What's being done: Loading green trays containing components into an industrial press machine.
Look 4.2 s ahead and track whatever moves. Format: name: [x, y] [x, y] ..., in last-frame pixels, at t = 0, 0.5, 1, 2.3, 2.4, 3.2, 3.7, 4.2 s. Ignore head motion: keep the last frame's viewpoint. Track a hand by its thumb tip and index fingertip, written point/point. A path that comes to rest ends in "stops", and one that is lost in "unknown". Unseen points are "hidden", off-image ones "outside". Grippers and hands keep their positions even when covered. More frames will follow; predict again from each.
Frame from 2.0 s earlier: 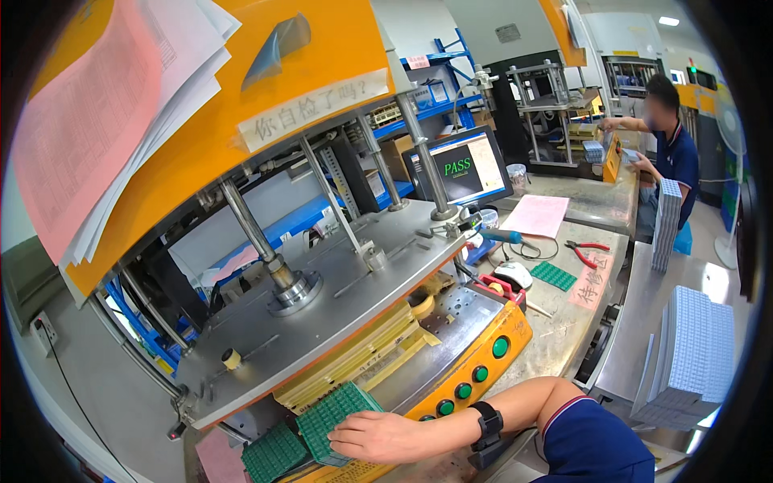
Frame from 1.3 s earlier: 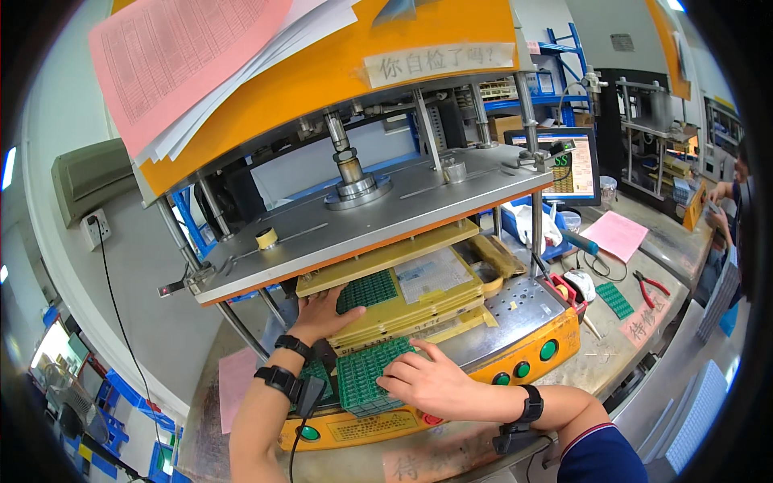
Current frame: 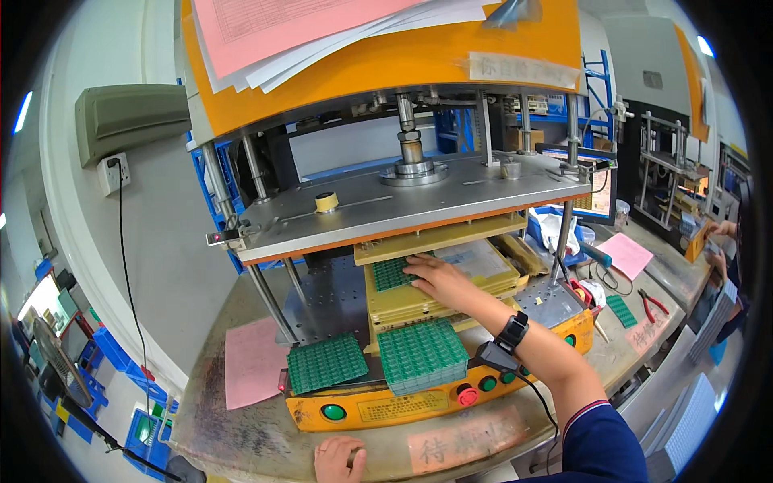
left hand: [360, 450]/[357, 444] [364, 450]/[359, 445] [360, 449]/[356, 446] [298, 463]/[356, 426] [306, 468]/[366, 434] [145, 476]/[168, 410] unknown
right hand: [413, 284]/[406, 271] [413, 285]/[406, 270] [411, 287]/[408, 273] outside outside [466, 451]/[440, 398] [468, 448]/[444, 400] [460, 449]/[438, 403]

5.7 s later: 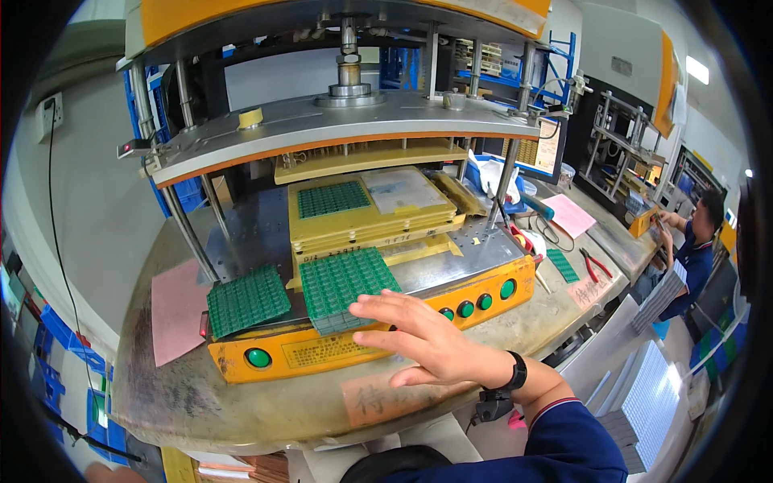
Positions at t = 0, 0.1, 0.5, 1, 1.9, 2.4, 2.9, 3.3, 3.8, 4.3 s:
green circuit board panel: [332, 198] [332, 198] [332, 198] [330, 203] [251, 302] stops
green circuit board panel: [349, 281] [349, 281] [349, 281] [349, 281] [347, 209] [327, 201] [327, 201] [328, 201] [328, 202] [334, 196]
right hand: [388, 389]/[361, 333] [372, 371]/[350, 320] [353, 317]/[340, 291] [364, 316]/[350, 289] [365, 228]/[357, 208] [340, 214]/[332, 197] [340, 214]/[333, 196] [340, 214]/[335, 197] [338, 216]/[334, 200] [340, 274]/[333, 252]

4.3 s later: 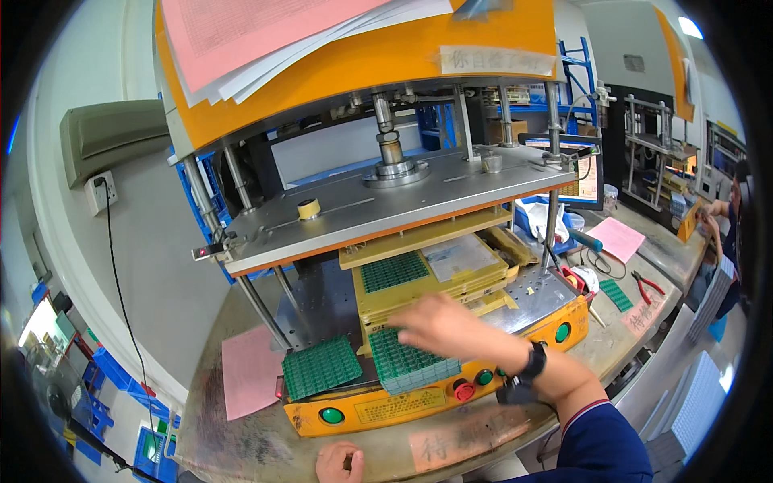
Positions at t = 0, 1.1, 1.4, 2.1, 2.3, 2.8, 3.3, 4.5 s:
green circuit board panel: [394, 270] hidden hidden [395, 271] [391, 269] [321, 367] stops
green circuit board panel: [411, 350] [411, 350] [411, 350] [411, 350] [411, 350] [416, 323] [387, 271] [389, 273]
left hand: [360, 452]/[354, 449] [356, 447]/[348, 444] [356, 448]/[347, 447] [382, 290]/[363, 262] [384, 291]/[371, 256] [314, 387]/[291, 352] [361, 453]/[354, 444] [357, 453]/[352, 447]
right hand: [405, 340]/[397, 321] [406, 392]/[400, 371] [410, 386]/[398, 371] [436, 368]/[421, 353] [436, 368]/[421, 353] [441, 342]/[429, 323] [403, 283]/[397, 266] [400, 288]/[400, 272]

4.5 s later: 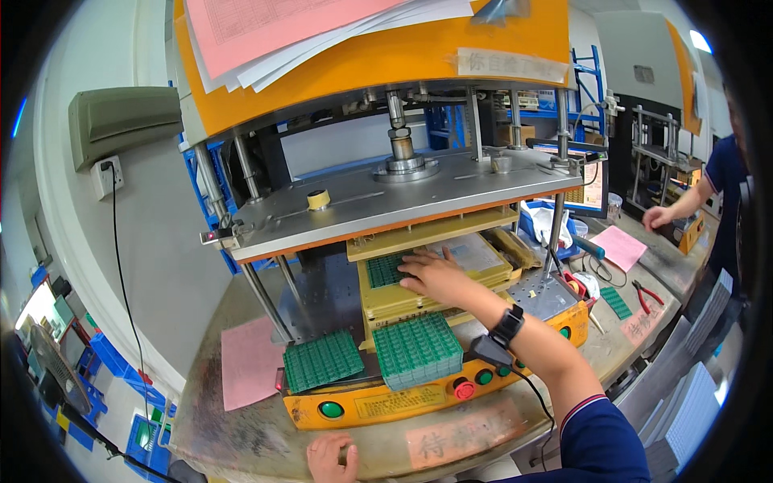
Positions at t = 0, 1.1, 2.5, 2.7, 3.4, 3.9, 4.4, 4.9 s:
green circuit board panel: [394, 269] hidden [394, 266] [384, 267] hidden hidden [317, 362] [317, 362]
green circuit board panel: [417, 343] [417, 343] [417, 343] [417, 343] [417, 343] [417, 343] [417, 343] [410, 321]
left hand: [354, 448]/[350, 443] [349, 445]/[340, 440] [384, 283]/[366, 260] [383, 275]/[371, 252] [292, 378]/[282, 343] [311, 383]/[298, 348] [363, 462]/[341, 442] [369, 461]/[364, 451]
right hand: [404, 285]/[405, 269] [410, 398]/[407, 371] [393, 386]/[398, 381] [386, 387]/[388, 382] [385, 391]/[386, 380] [393, 380]/[397, 369] [424, 379]/[415, 356] [442, 332]/[430, 315]

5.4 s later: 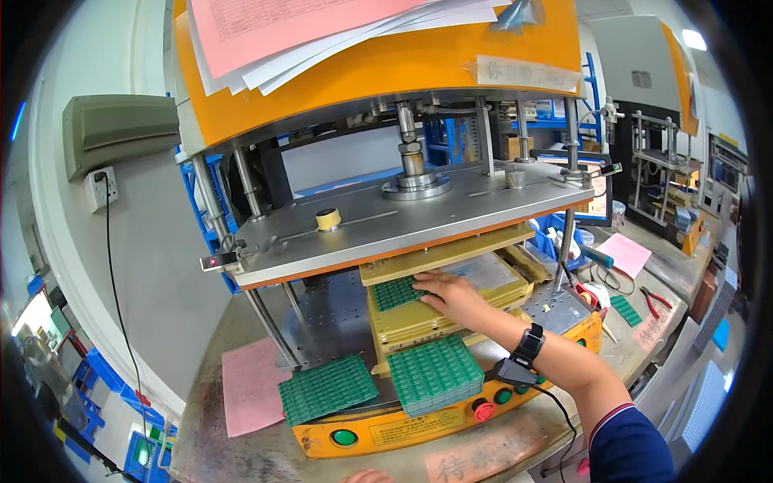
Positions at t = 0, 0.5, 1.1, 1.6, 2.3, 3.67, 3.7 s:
left hand: outside/[386, 480] outside/[386, 479] [388, 481]/[386, 478] [388, 482]/[387, 478] [387, 474]/[379, 467] [359, 473]/[345, 463] [350, 470]/[338, 460]
right hand: [424, 299]/[418, 286] [425, 299]/[420, 286] [426, 297]/[420, 286] [427, 298]/[421, 287] [425, 362]/[419, 343] [608, 424]/[588, 431] [600, 422]/[580, 430]

